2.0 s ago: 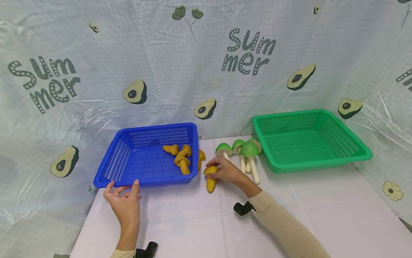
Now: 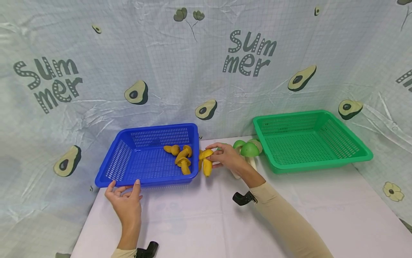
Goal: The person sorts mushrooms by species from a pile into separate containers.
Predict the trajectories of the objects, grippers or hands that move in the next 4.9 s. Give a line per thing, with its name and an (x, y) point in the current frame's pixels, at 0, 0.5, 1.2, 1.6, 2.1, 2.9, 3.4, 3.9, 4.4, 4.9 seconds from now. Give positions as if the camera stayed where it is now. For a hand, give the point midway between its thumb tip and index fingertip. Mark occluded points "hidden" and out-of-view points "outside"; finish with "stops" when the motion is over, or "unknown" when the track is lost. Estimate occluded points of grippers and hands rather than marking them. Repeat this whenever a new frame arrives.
yellow toy mushroom: (207, 162) (202, 156) (194, 151) (191, 148) (181, 141) stops
right hand: (203, 154) (199, 148) (190, 142) (187, 140) (189, 135) (198, 143) (199, 147) (198, 147) (199, 151) (201, 157)

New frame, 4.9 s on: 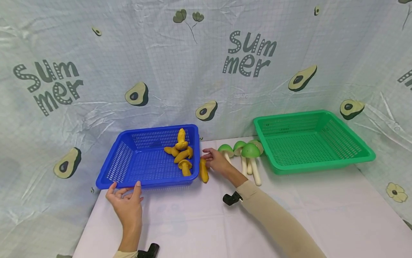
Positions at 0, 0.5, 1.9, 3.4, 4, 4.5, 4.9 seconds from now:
yellow toy mushroom: (204, 169) (207, 173) (208, 167) (195, 147) (189, 145) (186, 153) (176, 160)
right hand: (201, 158) (200, 167) (203, 161) (192, 141) (185, 138) (187, 139) (190, 141)

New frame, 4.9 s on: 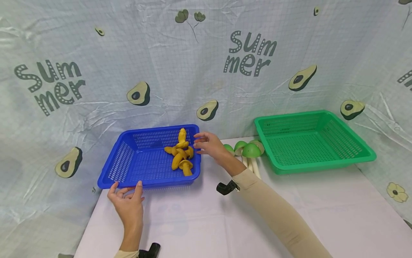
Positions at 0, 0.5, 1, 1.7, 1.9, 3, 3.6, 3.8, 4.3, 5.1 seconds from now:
green-capped toy mushroom with white stem: (229, 150) (229, 150) (229, 150) (229, 150) (229, 150) (229, 150) (229, 150) (229, 150) (229, 150) (225, 162)
left hand: (125, 181) (126, 181) (127, 177) (151, 158) (159, 154) (190, 151) (206, 156) (212, 157) (224, 160) (227, 162)
right hand: (192, 140) (201, 140) (211, 139) (248, 144) (267, 143) (334, 152) (350, 160) stops

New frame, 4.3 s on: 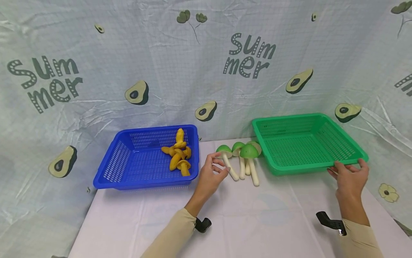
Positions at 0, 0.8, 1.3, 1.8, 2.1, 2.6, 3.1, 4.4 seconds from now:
green-capped toy mushroom with white stem: (226, 158) (227, 159) (226, 159) (226, 158) (226, 156) (225, 150) (228, 143) (248, 136)
left hand: (223, 160) (225, 163) (225, 163) (225, 163) (225, 161) (224, 156) (226, 150) (247, 140)

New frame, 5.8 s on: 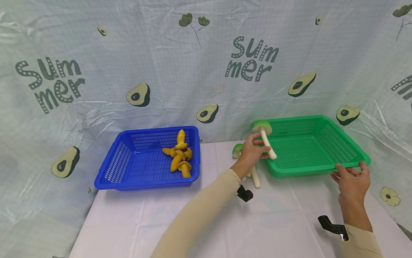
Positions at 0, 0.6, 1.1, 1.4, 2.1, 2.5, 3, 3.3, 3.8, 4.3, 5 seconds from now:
green-capped toy mushroom with white stem: (264, 136) (272, 139) (307, 164) stops
green-capped toy mushroom with white stem: (238, 152) (238, 152) (238, 152) (238, 152) (238, 152) (238, 152) (239, 157) (236, 158) (233, 160) (229, 160) (223, 156)
left hand: (264, 140) (266, 143) (250, 147) (240, 151) (239, 162) (238, 163) (239, 164) (239, 165) (236, 163) (230, 162) (226, 160)

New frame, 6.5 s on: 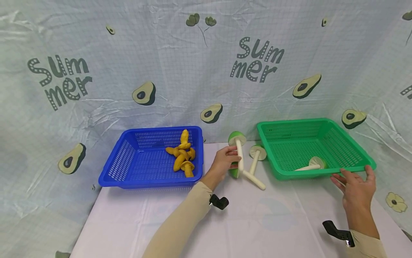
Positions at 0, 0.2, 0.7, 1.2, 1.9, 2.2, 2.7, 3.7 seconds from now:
green-capped toy mushroom with white stem: (239, 146) (240, 146) (246, 145) (251, 142) (257, 140) (259, 139) (264, 137) (276, 138)
left hand: (238, 152) (239, 152) (245, 151) (251, 148) (256, 146) (259, 144) (262, 142) (274, 143)

